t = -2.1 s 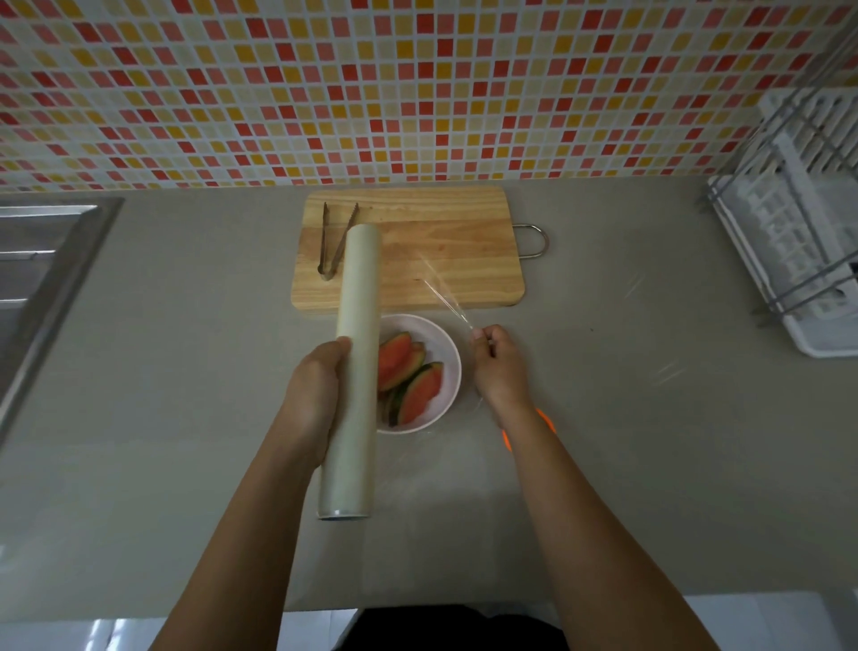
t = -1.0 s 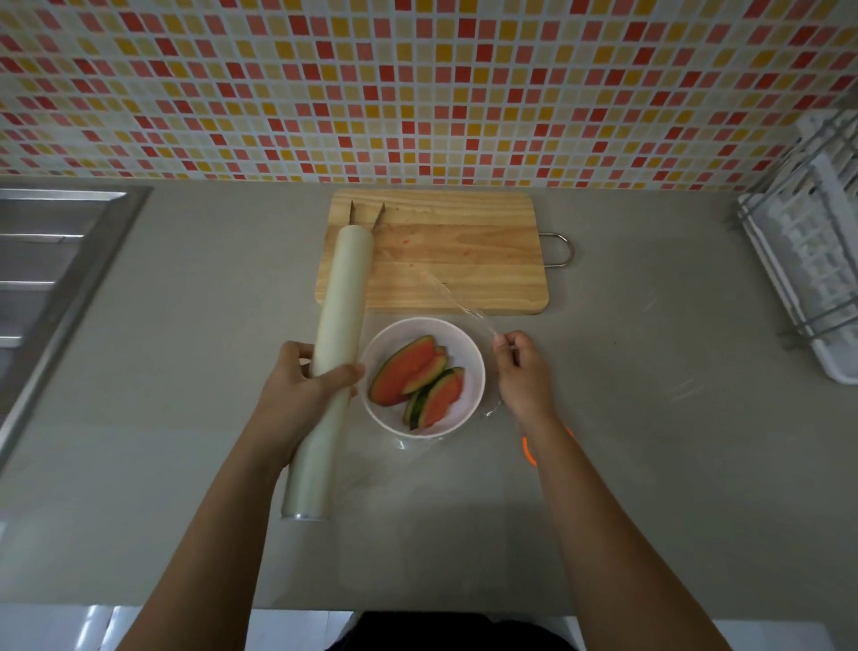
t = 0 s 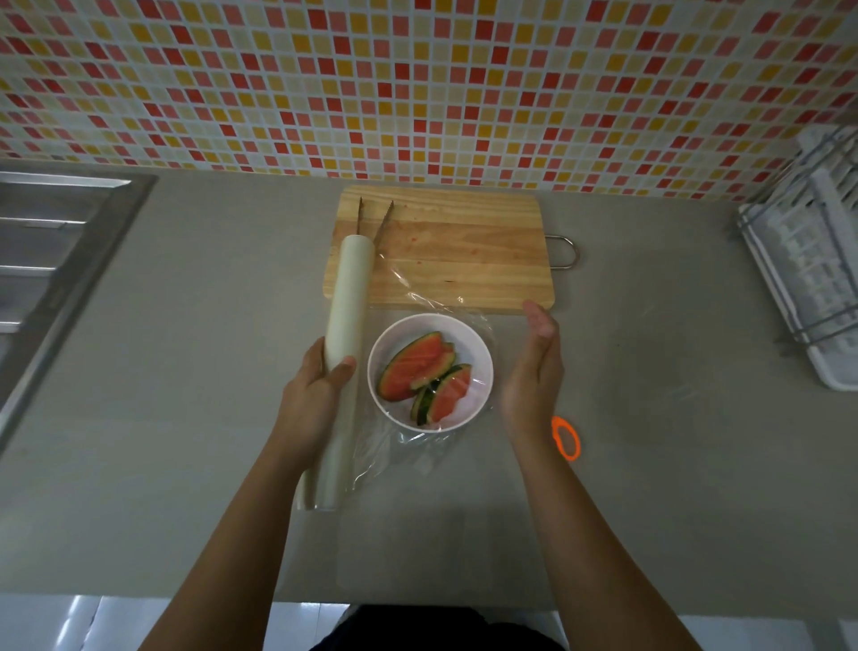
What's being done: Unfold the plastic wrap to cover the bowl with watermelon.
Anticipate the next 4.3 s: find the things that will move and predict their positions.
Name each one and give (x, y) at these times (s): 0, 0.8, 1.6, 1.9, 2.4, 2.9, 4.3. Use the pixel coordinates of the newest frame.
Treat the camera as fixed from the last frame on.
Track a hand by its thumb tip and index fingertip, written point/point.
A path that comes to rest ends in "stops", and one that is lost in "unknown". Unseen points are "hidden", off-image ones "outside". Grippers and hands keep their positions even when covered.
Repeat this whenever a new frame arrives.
roll of plastic wrap: (339, 368) (361, 372) (372, 374) (370, 373) (369, 374) (362, 368) (347, 364)
white bowl of watermelon slices: (430, 372) (442, 372) (459, 369) stops
orange-handled scissors: (559, 428) (559, 428) (559, 428) (559, 428) (559, 428) (559, 428) (541, 426)
clear sheet of plastic wrap: (425, 373) (436, 374) (450, 372) (449, 371) (449, 373) (448, 373) (443, 371)
left hand: (347, 357)/(343, 337) (368, 360)/(368, 351) (370, 360)/(362, 377) (354, 368)/(361, 382) (378, 440)/(340, 438) (356, 440)/(344, 441) (342, 432)/(335, 446)
right hand: (545, 324)/(526, 302) (503, 344)/(479, 349) (518, 344)/(496, 353) (519, 342)/(495, 353) (519, 343)/(497, 355) (518, 344)/(499, 356) (549, 429)/(562, 428)

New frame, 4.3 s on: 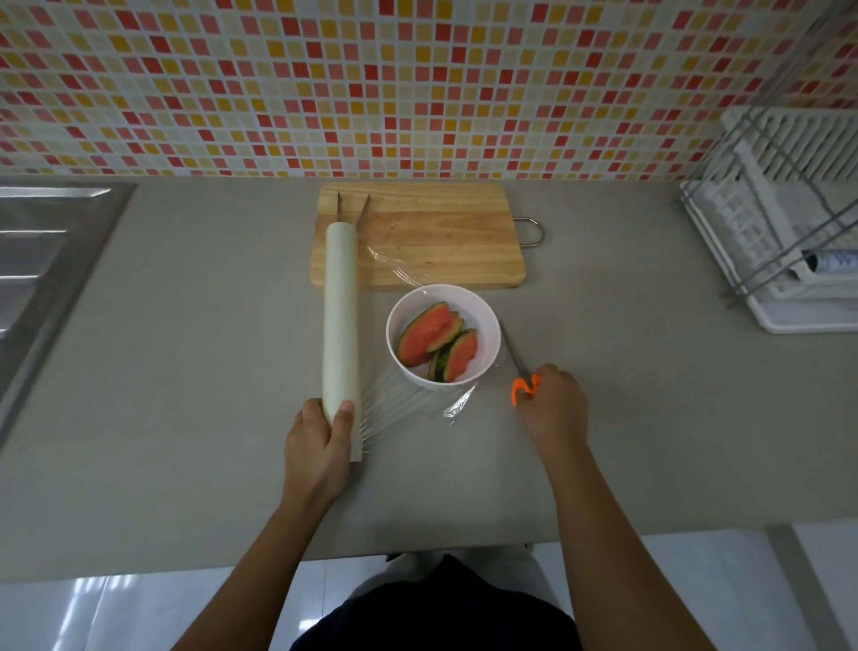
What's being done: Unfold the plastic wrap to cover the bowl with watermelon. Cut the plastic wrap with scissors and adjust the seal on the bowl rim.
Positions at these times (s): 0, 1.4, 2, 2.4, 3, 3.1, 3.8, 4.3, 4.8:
orange-handled scissors: (521, 372) outside (347, 642) (337, 582) (324, 564) (320, 564) (321, 537) (319, 500) (318, 462)
right hand: (530, 385)/(542, 385) (368, 554)/(379, 536) (344, 553)/(355, 544) (339, 538)/(347, 530) (331, 509)/(338, 528) (331, 507)/(337, 532) (337, 493)/(345, 499) (340, 466)/(349, 483) (342, 432)/(351, 450)

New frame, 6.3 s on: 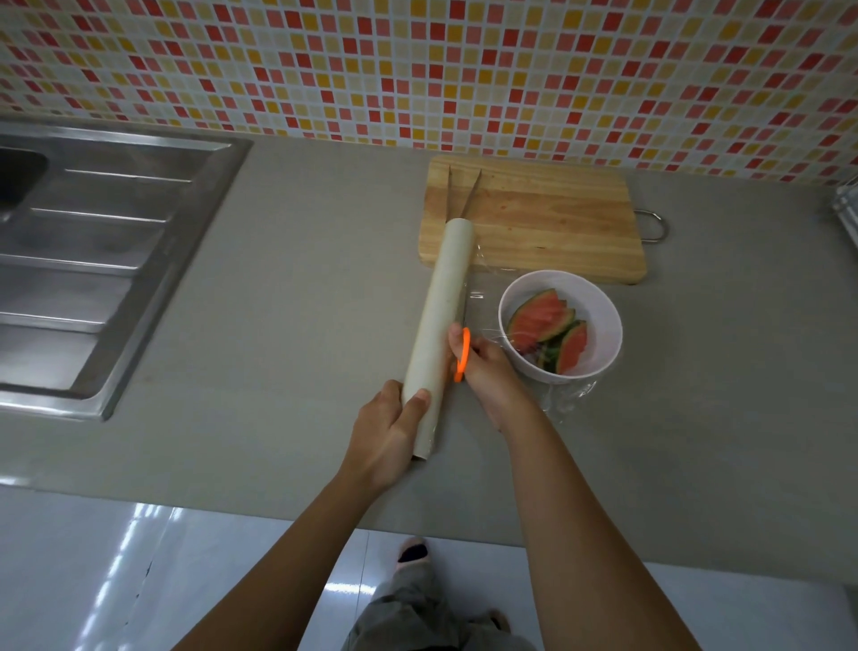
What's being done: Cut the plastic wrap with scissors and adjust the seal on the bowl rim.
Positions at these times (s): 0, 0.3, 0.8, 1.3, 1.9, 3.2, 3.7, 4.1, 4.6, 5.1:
roll of plastic wrap: (438, 333) (426, 334) (415, 327) (416, 324) (406, 319) (382, 329) (351, 322) (324, 309) stops
orange-handled scissors: (465, 336) (454, 328) (444, 309) (451, 308) (442, 294) (445, 275) (430, 268) (397, 344) (385, 353) (380, 354)
left hand: (423, 389)/(410, 414) (406, 390)/(396, 413) (389, 382)/(377, 406) (388, 376)/(372, 400) (375, 372)/(363, 397) (340, 373)/(331, 397) (304, 373)/(307, 397) (303, 355)/(293, 381) (314, 373)/(287, 355) (336, 359)/(279, 323)
right hand: (447, 324)/(443, 354) (436, 313)/(434, 351) (428, 291)/(424, 335) (430, 287)/(429, 323) (426, 269)/(427, 315) (425, 254)/(420, 289) (403, 257)/(411, 292) (389, 347)/(410, 345) (382, 358)/(400, 354) (468, 293)/(475, 281)

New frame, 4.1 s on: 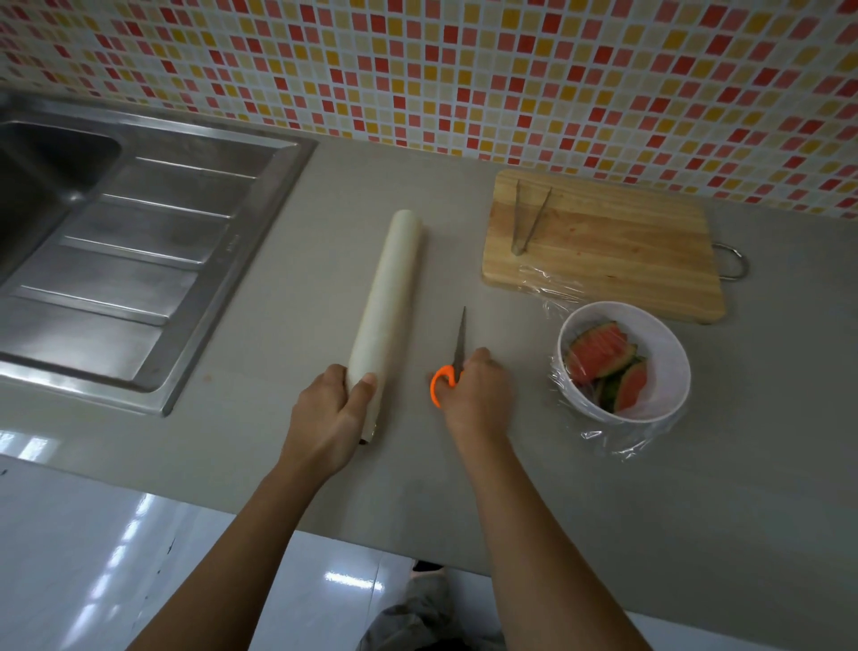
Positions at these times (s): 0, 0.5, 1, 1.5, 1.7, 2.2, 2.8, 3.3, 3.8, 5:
white bowl of watermelon slices: (623, 362) (623, 362) (623, 362) (615, 363) (613, 371) (605, 378) stops
orange-handled scissors: (454, 365) (442, 373) stops
clear sheet of plastic wrap: (617, 362) (617, 362) (617, 362) (605, 363) (605, 367) (596, 376) (598, 377) (596, 372) stops
left hand: (367, 372)/(354, 397) (376, 391)/(346, 368) (404, 382)/(345, 337) (530, 324)/(555, 358) (533, 310)/(580, 342) (540, 301)/(560, 352) (543, 295)/(530, 340) (548, 290)/(548, 317) (542, 289)/(542, 312) (541, 283)/(536, 305)
right hand: (449, 369)/(470, 368) (442, 380)/(459, 377) (551, 328)/(559, 316) (713, 318)/(656, 344) (704, 336)/(635, 371) (658, 299)/(628, 352) (691, 297)/(647, 348) (643, 304)/(630, 316) (663, 295)/(638, 298) (677, 295)/(647, 307)

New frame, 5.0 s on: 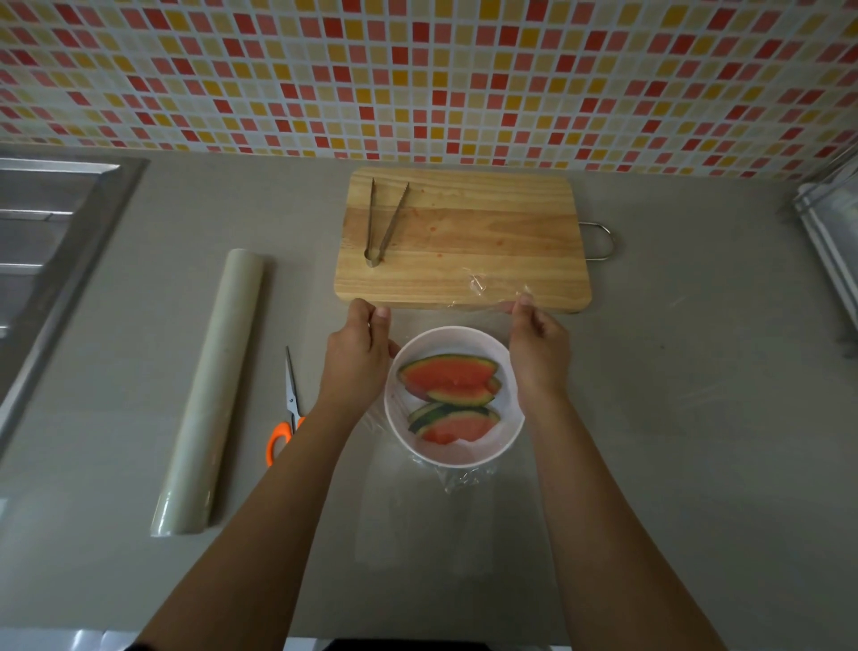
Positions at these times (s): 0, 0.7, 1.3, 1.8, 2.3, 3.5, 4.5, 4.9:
white bowl of watermelon slices: (454, 396) (454, 396) (456, 396) (454, 398) (457, 396) (469, 410) stops
clear sheet of plastic wrap: (453, 385) (454, 394) (456, 396) (455, 397) (457, 396) (469, 410) stops
left hand: (379, 304)/(381, 327) (404, 348)/(396, 338) (392, 365)/(414, 349) (400, 366)/(409, 353) (352, 342)/(369, 313) (390, 361)/(436, 367) (432, 316)/(452, 351) (429, 305)/(432, 345)
right hand: (525, 295)/(498, 311) (517, 339)/(505, 320) (523, 353)/(515, 314) (517, 352)/(503, 314) (523, 354)/(506, 314) (508, 320)/(489, 313) (500, 305)/(501, 376) (521, 300)/(499, 375)

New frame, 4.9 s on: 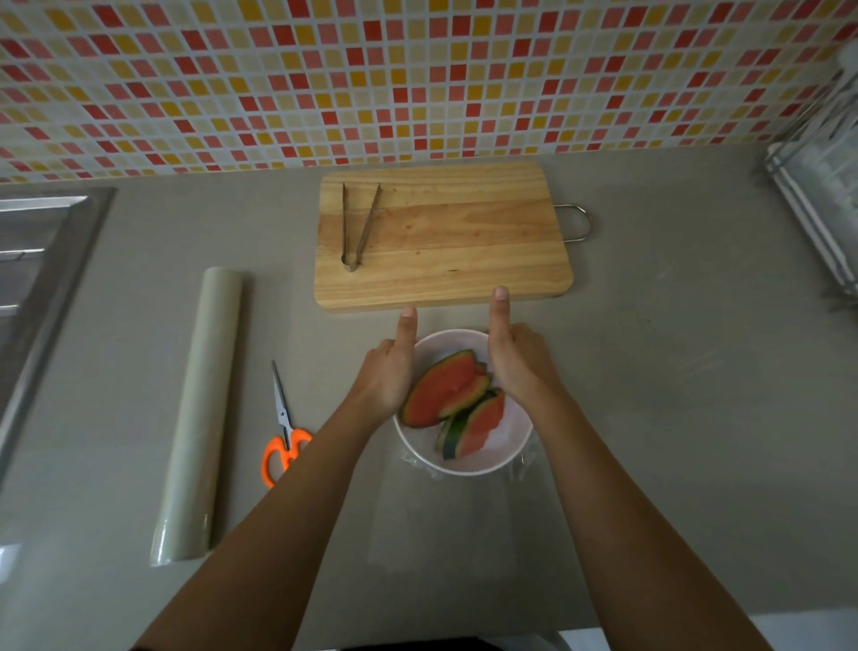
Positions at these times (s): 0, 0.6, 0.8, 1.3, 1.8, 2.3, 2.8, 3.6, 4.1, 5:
white bowl of watermelon slices: (463, 401) (467, 417) (462, 421) (438, 372) (438, 382) (442, 380) (444, 379) (434, 360) (427, 360) (446, 344)
clear sheet of plastic wrap: (463, 401) (467, 417) (462, 421) (438, 372) (438, 382) (442, 380) (444, 379) (434, 360) (427, 360) (446, 344)
left hand: (409, 304)/(420, 343) (422, 335)/(440, 371) (423, 348)/(440, 378) (366, 373)/(373, 381) (350, 338)/(367, 315) (370, 315)/(426, 326) (351, 315)/(392, 305) (351, 340)/(380, 330) (349, 343)/(377, 330) (378, 350)/(395, 343)
right hand: (498, 288)/(487, 366) (488, 289)/(480, 375) (479, 287)/(472, 371) (521, 305)/(475, 316) (523, 322)/(484, 295) (525, 298)/(450, 323) (591, 342)/(542, 319) (515, 322)/(461, 322) (521, 305)/(466, 342) (507, 343)/(490, 332)

